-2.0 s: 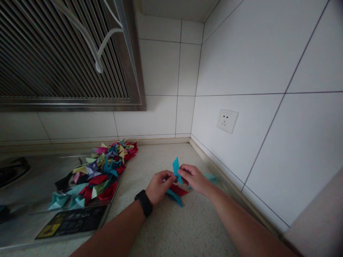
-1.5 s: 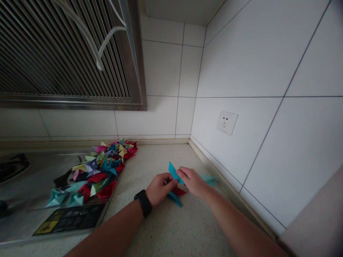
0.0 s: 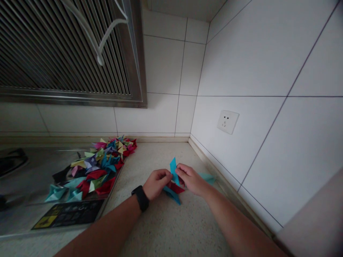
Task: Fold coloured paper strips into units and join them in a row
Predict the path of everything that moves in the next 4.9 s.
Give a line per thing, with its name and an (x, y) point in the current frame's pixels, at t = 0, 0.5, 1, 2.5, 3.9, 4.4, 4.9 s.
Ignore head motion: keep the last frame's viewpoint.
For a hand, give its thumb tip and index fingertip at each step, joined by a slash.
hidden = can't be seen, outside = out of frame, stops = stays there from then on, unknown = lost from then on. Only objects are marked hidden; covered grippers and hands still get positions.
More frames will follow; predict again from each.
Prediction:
turquoise folded paper boat: (175, 172) (174, 176) (175, 175) (169, 166) (197, 158) stops
left hand: (173, 175)/(172, 182) (171, 171)/(170, 177) (174, 174)/(175, 182) (164, 164)/(166, 172) (167, 167)/(170, 176) stops
right hand: (175, 170)/(178, 177) (173, 173)/(177, 180) (174, 169)/(173, 178) (177, 173)/(178, 177) (203, 159)/(204, 158) stops

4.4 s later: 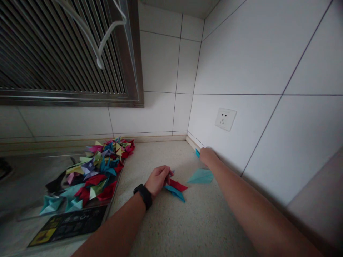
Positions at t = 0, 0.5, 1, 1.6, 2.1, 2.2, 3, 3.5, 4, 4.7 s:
lavender folded paper boat: (171, 173) (171, 173) (171, 173) (171, 173) (171, 173) (170, 173) (170, 167) (171, 174) (175, 168) (176, 171)
left hand: (170, 166)/(173, 176) (172, 168)/(173, 177) (172, 168)/(174, 177) (171, 168)/(173, 177) (170, 166)/(172, 176) (168, 165)/(171, 174) (168, 168)/(164, 158) (174, 172)/(174, 172) (176, 170)/(173, 175) (177, 174)/(176, 178)
right hand: (202, 155)/(203, 155) (201, 156)/(202, 155) (201, 155)/(203, 155) (203, 154)/(203, 154) (196, 152)/(198, 154) (189, 154)/(190, 157) (178, 169)/(178, 170) (176, 173)/(176, 173) (177, 168)/(178, 171) (177, 170)/(179, 173)

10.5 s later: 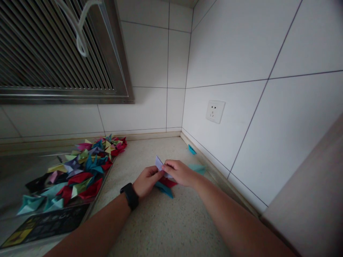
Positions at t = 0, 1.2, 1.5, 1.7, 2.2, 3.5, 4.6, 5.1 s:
lavender folded paper boat: (162, 167) (157, 163) (157, 163) (159, 159) (187, 148) (190, 151) hidden (190, 152)
left hand: (165, 171)/(167, 175) (161, 165)/(163, 172) (160, 164)/(162, 170) (160, 164)/(163, 169) (163, 167)/(166, 174) (165, 168)/(167, 176) (165, 168)/(167, 176) (160, 164)/(164, 171)
right hand: (163, 168)/(167, 174) (166, 167)/(169, 171) (167, 168)/(169, 171) (168, 165)/(170, 167) (192, 151)/(194, 152) (194, 152)/(196, 153) (185, 153)/(190, 154) (167, 177)/(170, 176)

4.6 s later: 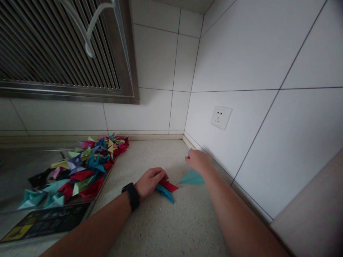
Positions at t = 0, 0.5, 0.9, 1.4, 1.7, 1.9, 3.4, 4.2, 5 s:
red folded paper boat: (168, 186) (168, 186) (168, 186) (165, 183) (166, 182) (165, 172) (161, 165) stops
left hand: (167, 170)/(169, 179) (162, 166)/(165, 173) (163, 166)/(166, 174) (161, 165)/(164, 171) (159, 164)/(159, 162) (158, 164)/(158, 160) (164, 168)/(165, 167) stops
right hand: (187, 156)/(191, 157) (168, 180)/(172, 179) (166, 181)/(170, 180) (165, 183)/(169, 182) (166, 182)/(168, 181) (164, 174)/(167, 176) (166, 169)/(166, 168) stops

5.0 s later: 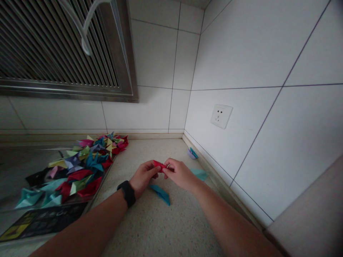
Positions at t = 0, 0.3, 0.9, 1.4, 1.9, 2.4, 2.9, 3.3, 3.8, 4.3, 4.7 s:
left hand: (162, 168)/(164, 169) (162, 167)/(164, 169) (163, 171)/(160, 172) (162, 171)/(160, 173) (162, 168)/(162, 172) (161, 167)/(162, 171) (161, 166)/(162, 169) (160, 164)/(162, 165) (158, 161)/(160, 166) (165, 170)/(165, 173) (163, 170)/(161, 170)
right hand: (163, 170)/(163, 170) (164, 170)/(164, 171) (165, 172)/(164, 173) (165, 171)/(165, 173) (168, 169)/(167, 171) (167, 168)/(166, 171) (168, 167)/(167, 170) (172, 163)/(172, 164) (172, 166)/(172, 165) (165, 171)/(166, 170) (166, 168)/(165, 168)

